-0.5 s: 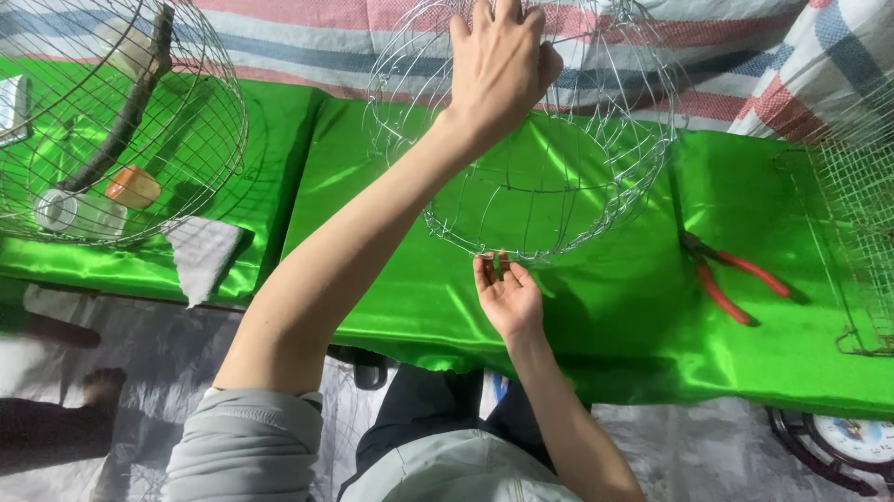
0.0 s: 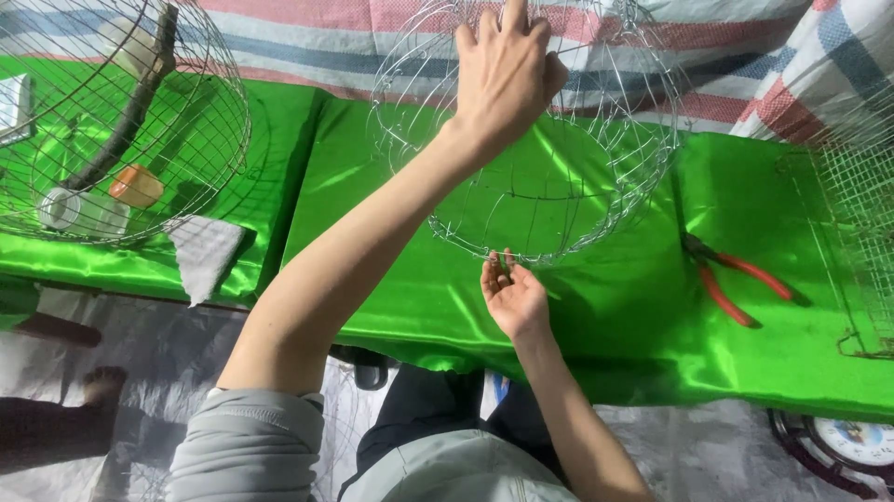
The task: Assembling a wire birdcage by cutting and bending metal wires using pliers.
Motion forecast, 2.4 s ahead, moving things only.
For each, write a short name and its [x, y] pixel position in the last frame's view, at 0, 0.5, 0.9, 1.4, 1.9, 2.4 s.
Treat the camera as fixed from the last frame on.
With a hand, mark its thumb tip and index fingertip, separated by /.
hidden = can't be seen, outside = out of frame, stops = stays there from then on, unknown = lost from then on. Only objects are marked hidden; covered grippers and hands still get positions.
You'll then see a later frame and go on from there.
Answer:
left hand: [544, 56]/[536, 43] [545, 46]/[538, 35] [545, 27]/[543, 26] [540, 41]/[543, 6] [552, 45]/[540, 42] [554, 48]/[543, 44]

